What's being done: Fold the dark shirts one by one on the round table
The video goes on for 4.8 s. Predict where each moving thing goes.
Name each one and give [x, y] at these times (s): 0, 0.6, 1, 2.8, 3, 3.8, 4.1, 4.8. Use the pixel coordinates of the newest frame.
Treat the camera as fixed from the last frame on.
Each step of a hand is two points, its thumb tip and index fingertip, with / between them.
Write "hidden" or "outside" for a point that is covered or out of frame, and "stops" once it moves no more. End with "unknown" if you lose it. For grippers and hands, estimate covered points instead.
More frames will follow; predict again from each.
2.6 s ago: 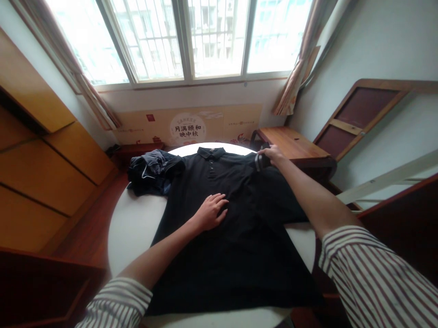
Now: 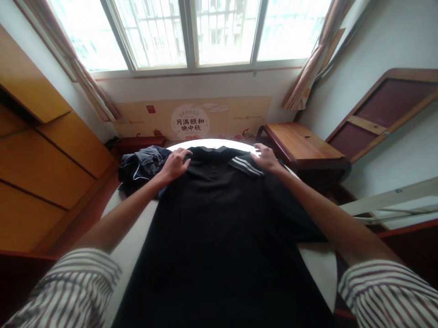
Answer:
black polo shirt with white sleeve stripes: [218, 228] [220, 235] [220, 238] [215, 235] [215, 236] [219, 240] stops
left hand: [190, 161]/[192, 156] [135, 312]/[158, 302] unknown
right hand: [250, 156]/[251, 150] outside/[284, 307] outside unknown

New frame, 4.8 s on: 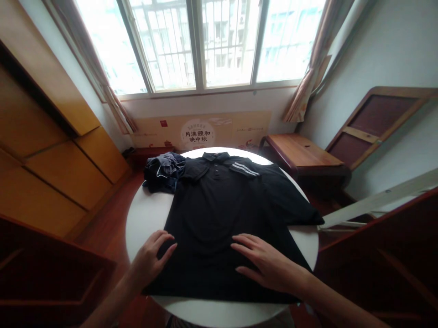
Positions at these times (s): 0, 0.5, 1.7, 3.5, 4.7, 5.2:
black polo shirt with white sleeve stripes: [222, 223] [222, 223] [226, 228] [228, 235] [226, 224] [224, 215]
left hand: [172, 247]/[174, 241] [147, 281]/[167, 275] [148, 292]/[145, 300] [161, 208]/[159, 208] [176, 178]/[173, 177] [212, 193]/[214, 185]
right hand: [241, 271]/[231, 249] [317, 295]/[293, 284] [304, 289]/[302, 292] unknown

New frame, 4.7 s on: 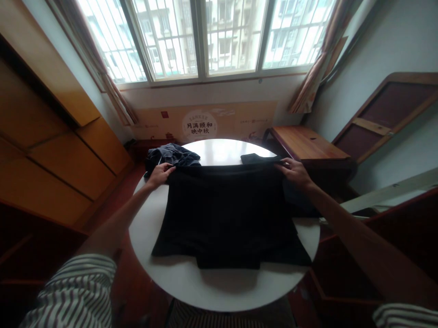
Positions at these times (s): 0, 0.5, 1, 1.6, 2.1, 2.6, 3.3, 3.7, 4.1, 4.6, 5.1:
black polo shirt with white sleeve stripes: [228, 214] [225, 206] [225, 206] [225, 206] [226, 203] [229, 202] [226, 199] stops
left hand: [178, 169]/[175, 169] [213, 185]/[216, 177] [181, 187]/[173, 182] [187, 197]/[185, 188] [182, 172]/[177, 169] [201, 165]/[197, 159] [275, 222]/[280, 211] [271, 214]/[272, 211] [273, 218]/[275, 215] [299, 224]/[289, 226] [206, 175]/[201, 178]
right hand: [272, 164]/[275, 165] [229, 183]/[229, 176] [225, 207]/[222, 192] [211, 224]/[209, 211] [262, 168]/[266, 171] [270, 186]/[274, 189] [261, 172]/[265, 177] [263, 172]/[265, 170] [267, 171]/[266, 167] [247, 180]/[250, 170] [247, 180]/[249, 169]

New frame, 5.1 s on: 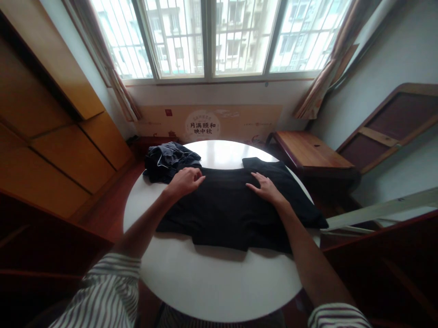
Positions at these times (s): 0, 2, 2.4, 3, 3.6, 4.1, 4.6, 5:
black polo shirt with white sleeve stripes: [222, 210] [253, 199] [255, 211] [256, 209] [253, 205] stops
left hand: [205, 177]/[200, 180] [283, 227]/[284, 215] [230, 169]/[230, 169] [234, 172]/[234, 171] [226, 228]/[230, 225] [222, 231]/[228, 230] [220, 232]/[225, 222] [220, 237]/[229, 223]
right hand: [248, 185]/[250, 174] [265, 174]/[270, 166] [265, 196]/[277, 183] [284, 227]/[291, 210] [260, 237]/[251, 230] [267, 241]/[259, 244] [265, 240]/[260, 247] [265, 237]/[256, 236]

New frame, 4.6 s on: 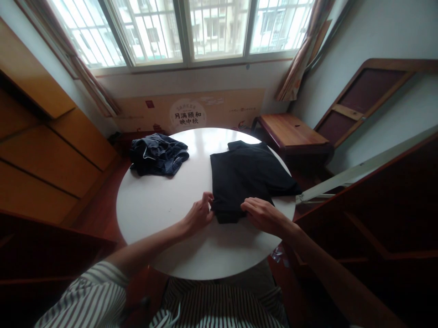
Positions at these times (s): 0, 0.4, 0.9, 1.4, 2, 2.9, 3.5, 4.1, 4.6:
black polo shirt with white sleeve stripes: [238, 182] [238, 183] [239, 184] [239, 185] [240, 186] [242, 178] [211, 195] [206, 213] [206, 207]
left hand: [211, 210]/[214, 201] [211, 214]/[218, 201] [215, 219]/[219, 205] [214, 223]/[226, 214] [215, 205]/[230, 210] [218, 166]/[217, 164] [181, 124]/[184, 128] [190, 168]/[188, 172] [189, 169]/[186, 170]
right hand: [250, 210]/[246, 216] [250, 208]/[243, 208] [267, 217]/[253, 205] [274, 214]/[256, 206] [275, 209]/[257, 205] [256, 197]/[260, 174] [250, 137]/[245, 148] [208, 176]/[223, 183] [224, 165]/[227, 166]

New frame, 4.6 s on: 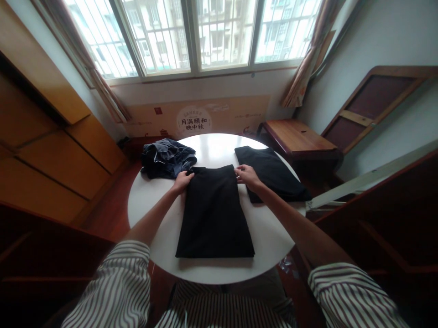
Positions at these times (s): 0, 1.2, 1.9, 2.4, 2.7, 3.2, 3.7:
left hand: [197, 173]/[194, 174] [216, 173]/[219, 170] [247, 275]/[250, 230] [241, 256]/[249, 247] [244, 261]/[251, 255] [182, 255]/[193, 248] [235, 263]/[229, 240]
right hand: [232, 170]/[235, 170] [245, 224]/[253, 234] [210, 186]/[208, 177] [194, 175]/[194, 171] [192, 172]/[193, 173] [191, 168]/[192, 171] [221, 169]/[223, 168]

